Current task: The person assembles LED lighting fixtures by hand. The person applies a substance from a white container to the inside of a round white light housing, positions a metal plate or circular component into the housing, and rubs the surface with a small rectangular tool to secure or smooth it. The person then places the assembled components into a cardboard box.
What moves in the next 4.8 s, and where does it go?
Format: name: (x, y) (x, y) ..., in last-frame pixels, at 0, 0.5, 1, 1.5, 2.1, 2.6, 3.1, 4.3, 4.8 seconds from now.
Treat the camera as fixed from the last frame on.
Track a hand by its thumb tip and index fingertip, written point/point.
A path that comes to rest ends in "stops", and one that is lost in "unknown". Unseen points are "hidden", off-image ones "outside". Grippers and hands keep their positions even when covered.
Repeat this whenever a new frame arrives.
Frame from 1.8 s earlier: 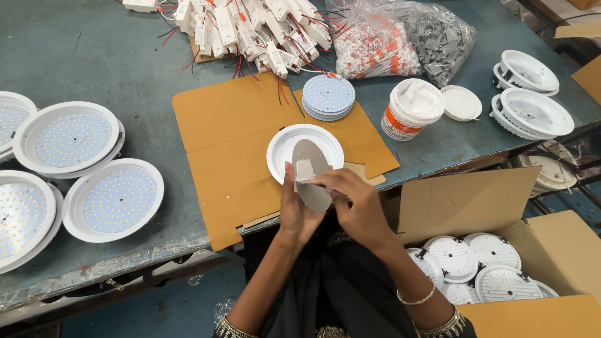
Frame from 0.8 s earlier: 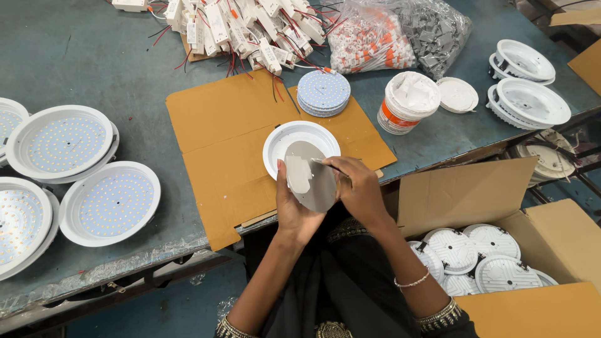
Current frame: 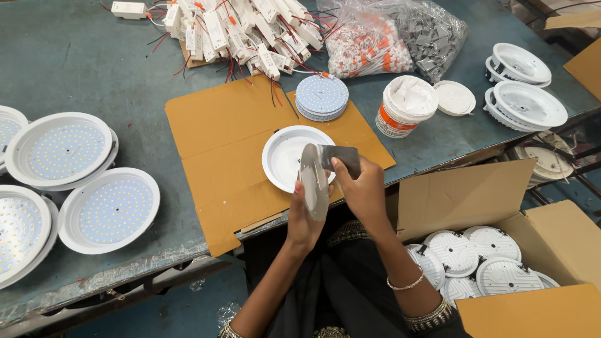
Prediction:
round LED plate with metal back: (314, 182) (318, 181) (299, 169) (299, 168) (294, 162) (298, 163) (306, 164) (305, 151) (301, 163)
rectangular metal scraper: (339, 158) (339, 169) (342, 179) (326, 181) (333, 168) (325, 192) (330, 176) (362, 134) (363, 135)
left hand: (294, 184)/(316, 162) (313, 190)/(314, 150) (282, 180)/(299, 147) (297, 193)/(286, 136) (283, 192)/(283, 143) (303, 190)/(283, 134) (313, 193)/(293, 134) (325, 172)/(309, 133) (310, 173)/(305, 149)
right hand: (334, 160)/(335, 158) (332, 171)/(333, 166) (339, 181)/(339, 176) (323, 186)/(324, 176) (328, 174)/(325, 161) (325, 197)/(321, 183) (327, 178)/(326, 173) (367, 135)/(360, 140) (369, 136)/(361, 140)

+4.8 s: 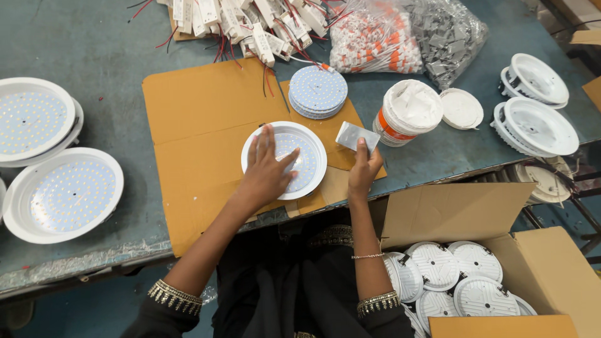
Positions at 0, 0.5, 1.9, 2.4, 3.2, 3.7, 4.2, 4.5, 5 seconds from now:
round LED plate with metal back: (286, 161) (285, 160) (60, 189) stops
round white light housing: (284, 161) (285, 160) (60, 189) stops
rectangular metal scraper: (358, 138) (361, 138) (275, 146) (243, 150) (212, 171) (215, 170) (219, 166) (218, 166) (219, 172)
round white light housing: hidden hidden hidden hidden (399, 272) (400, 274) (407, 273) (428, 265) (310, 165)
left hand: (296, 173)/(293, 147) (281, 194)/(265, 177) (261, 175)/(255, 168) (242, 156)/(242, 159) (198, 180)/(206, 180) (204, 177)/(210, 184) (218, 176)/(216, 180) (219, 174)/(219, 177) (217, 181)/(223, 180)
right hand: (363, 140)/(355, 142) (370, 139)/(365, 137) (287, 153)/(282, 144) unknown

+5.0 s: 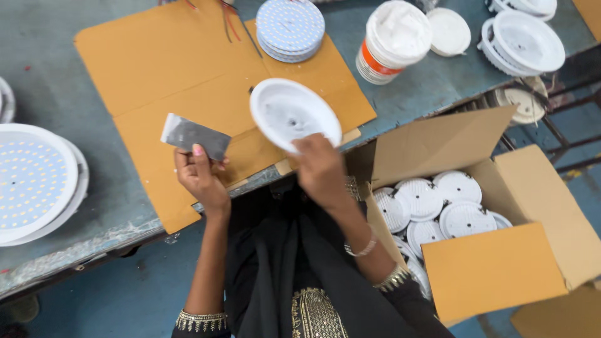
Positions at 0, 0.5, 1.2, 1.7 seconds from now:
rectangular metal scraper: (195, 137) (289, 118) (295, 120) (299, 132)
round white light housing: (295, 116) (280, 123) (289, 127) (291, 127)
left hand: (196, 148)/(202, 146) (250, 122)/(252, 120) (272, 83)/(258, 93) (273, 82)/(258, 93)
right hand: (293, 155)/(294, 144) (290, 120)/(285, 118) (311, 131)/(297, 119) (313, 144)/(301, 133)

